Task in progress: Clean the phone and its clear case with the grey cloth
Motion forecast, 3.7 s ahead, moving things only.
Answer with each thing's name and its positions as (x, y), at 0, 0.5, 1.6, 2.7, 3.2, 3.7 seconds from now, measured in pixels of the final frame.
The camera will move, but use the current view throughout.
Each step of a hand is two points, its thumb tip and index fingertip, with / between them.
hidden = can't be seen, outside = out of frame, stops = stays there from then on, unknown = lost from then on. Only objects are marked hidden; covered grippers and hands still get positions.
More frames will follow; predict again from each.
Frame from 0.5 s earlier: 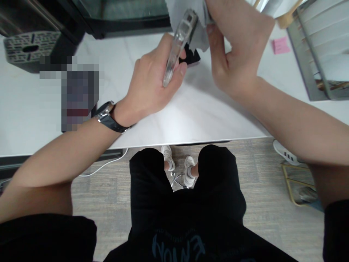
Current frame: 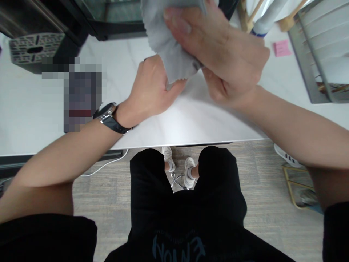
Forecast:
grey cleaning cloth: (170, 35) hidden (170, 16) outside (172, 8) (170, 16)
clear phone case: (170, 82) (178, 58) (169, 83) (180, 50) (171, 79) hidden
left hand: (184, 72)/(183, 73) (187, 69)/(185, 74) (182, 74)/(190, 67) (188, 65)/(188, 67) (189, 71)/(184, 71) (190, 75)/(183, 75)

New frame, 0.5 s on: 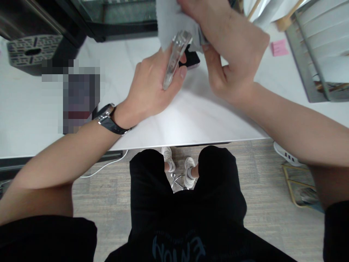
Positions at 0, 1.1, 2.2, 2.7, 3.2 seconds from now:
grey cleaning cloth: hidden (166, 16) outside (167, 8) (165, 16)
clear phone case: (176, 58) (167, 83) (178, 50) (169, 79) hidden
left hand: (185, 69)/(183, 74) (180, 74)/(188, 67) (186, 64)/(186, 66) (187, 71)/(182, 70) (188, 75)/(182, 75)

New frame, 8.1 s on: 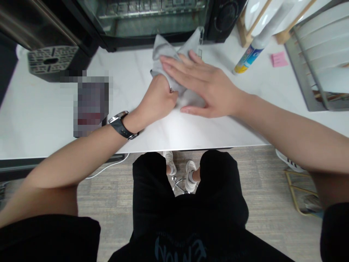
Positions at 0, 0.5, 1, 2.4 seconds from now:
grey cleaning cloth: (176, 65) (194, 34) (173, 68) (180, 60)
clear phone case: (177, 84) (180, 73) hidden (177, 85)
left hand: (180, 87)/(189, 73) (181, 88)/(194, 59) unknown
right hand: (182, 109)/(160, 65) (189, 73)/(183, 29) (179, 115)/(153, 77) (182, 108)/(163, 59)

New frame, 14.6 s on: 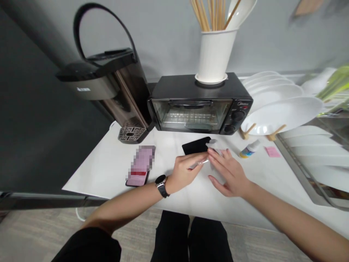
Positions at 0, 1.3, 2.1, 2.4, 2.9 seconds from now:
grey cleaning cloth: (216, 148) (208, 156) (208, 159) (207, 152) (212, 155)
left hand: (202, 161)/(208, 160) (205, 161)/(206, 168) (203, 159)/(202, 166) (202, 157)/(201, 165) (205, 162)/(205, 170)
right hand: (209, 177)/(209, 160) (204, 172)/(209, 150) (201, 176)/(207, 153) (200, 179)/(203, 156) (212, 168)/(206, 157)

